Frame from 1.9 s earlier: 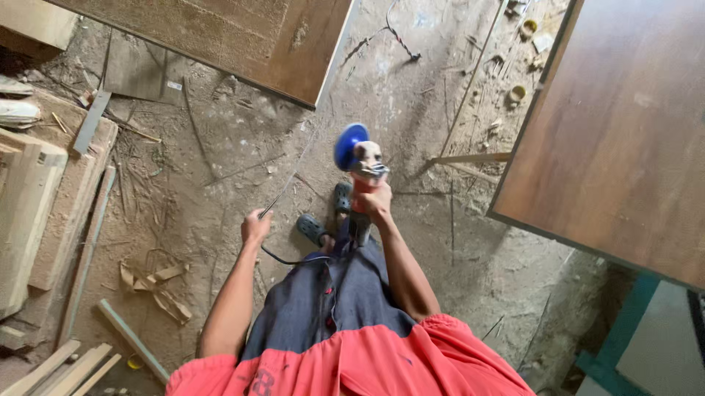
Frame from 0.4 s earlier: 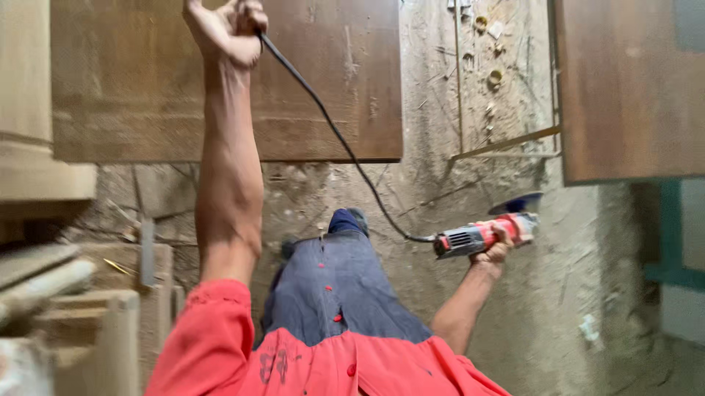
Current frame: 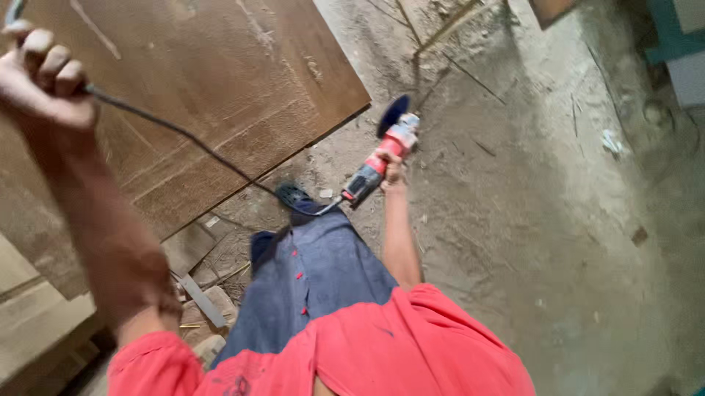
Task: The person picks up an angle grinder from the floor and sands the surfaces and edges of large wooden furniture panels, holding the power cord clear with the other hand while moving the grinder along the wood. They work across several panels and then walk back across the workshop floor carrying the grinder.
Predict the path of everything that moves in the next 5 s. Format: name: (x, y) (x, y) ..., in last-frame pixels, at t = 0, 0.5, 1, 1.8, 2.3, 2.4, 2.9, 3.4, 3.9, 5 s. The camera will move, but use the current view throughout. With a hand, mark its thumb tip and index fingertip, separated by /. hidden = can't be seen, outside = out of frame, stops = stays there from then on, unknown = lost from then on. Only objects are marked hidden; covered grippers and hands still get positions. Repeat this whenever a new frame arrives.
red angle grinder with blue disc: (384, 156) (363, 152) (292, 217) (328, 182) (205, 269) (204, 280) (311, 202) (195, 283) (211, 291) (145, 349)
black power cord of the grinder: (86, 88) (73, 119) (67, 137) (115, 159) outside outside (11, 233) outside outside outside
left hand: outside/(27, 41) outside/(25, 75) (28, 67)/(44, 88) (120, 105)/(103, 121) (5, 199)/outside outside (6, 186)/(5, 206) outside outside outside
right hand: (378, 140)/(377, 140) (352, 138)/(353, 139) (280, 211)/(287, 207) (309, 175)/(314, 179) (185, 272)/(199, 262) (189, 277)/(203, 265) (299, 197)/(304, 194) (170, 282)/(174, 288) (197, 296)/(209, 287) (130, 352)/(147, 343)

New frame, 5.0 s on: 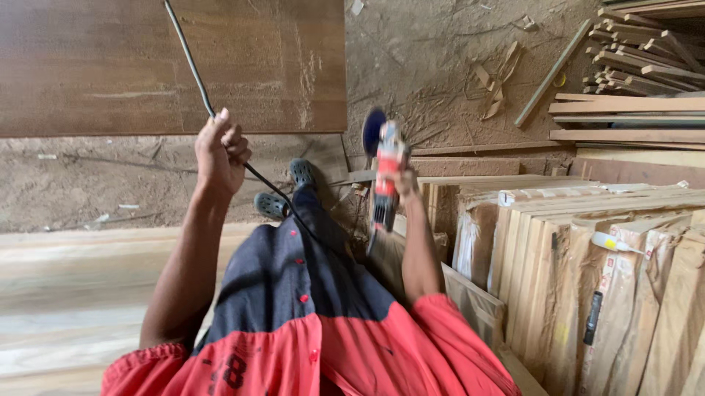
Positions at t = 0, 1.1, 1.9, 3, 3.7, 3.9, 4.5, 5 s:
red angle grinder with blue disc: (386, 168) (345, 216) (263, 176) (297, 182) (49, 213) (131, 212) (134, 198) outside
black power cord of the grinder: (231, 148) (120, 160) outside outside outside outside outside outside
left hand: (222, 111)/(219, 131) (133, 138)/(119, 144) outside outside outside outside outside outside
right hand: (380, 177)/(381, 168) (335, 212)/(345, 208) (247, 170)/(264, 173) (284, 174)/(301, 174) (25, 207)/(50, 206) (121, 200)/(139, 206) (115, 189)/(132, 191) outside

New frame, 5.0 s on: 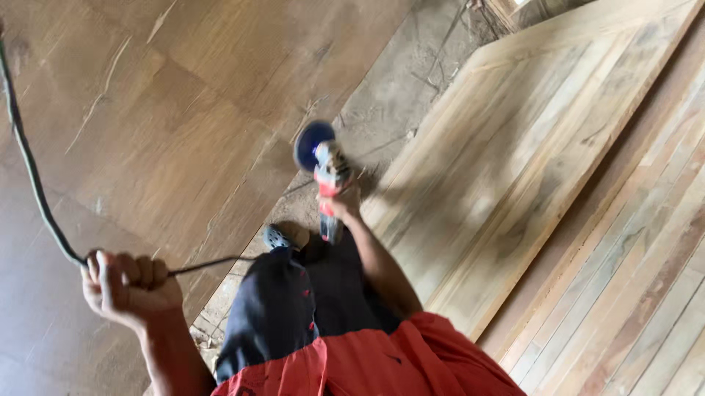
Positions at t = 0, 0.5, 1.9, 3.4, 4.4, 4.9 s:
red angle grinder with blue disc: (329, 184) (385, 108) (322, 209) (251, 316) outside (213, 354)
black power cord of the grinder: (132, 274) (148, 276) outside outside outside outside
left hand: (109, 259)/(108, 285) (135, 262)/(129, 283) outside outside outside outside
right hand: (320, 192)/(328, 181) (375, 110)/(384, 105) (313, 211)/(321, 206) (233, 315)/(244, 304) outside (199, 360)/(209, 347)

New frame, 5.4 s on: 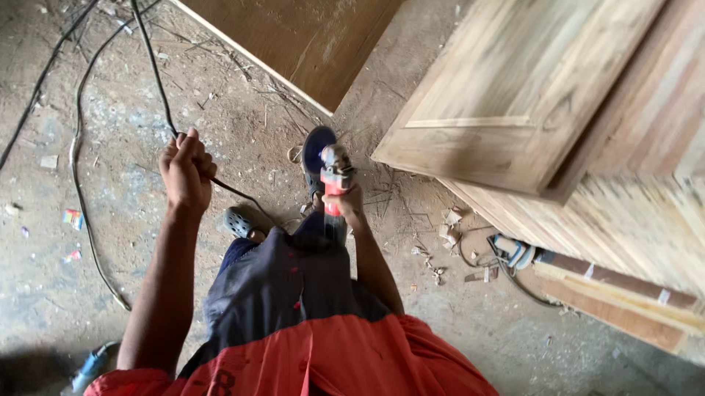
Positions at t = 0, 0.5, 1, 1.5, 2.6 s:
red angle grinder with blue disc: (334, 185) (379, 134) (332, 177) (360, 196) outside
black power cord of the grinder: (194, 163) (109, 180) (129, 178) (62, 168) outside
left hand: (194, 136)/(185, 155) (100, 145)/(93, 169) (131, 148)/(119, 169) (32, 134)/(32, 154) outside
right hand: (324, 197)/(330, 182) (375, 130)/(374, 131) (322, 183)/(327, 171) (357, 183)/(358, 182) outside

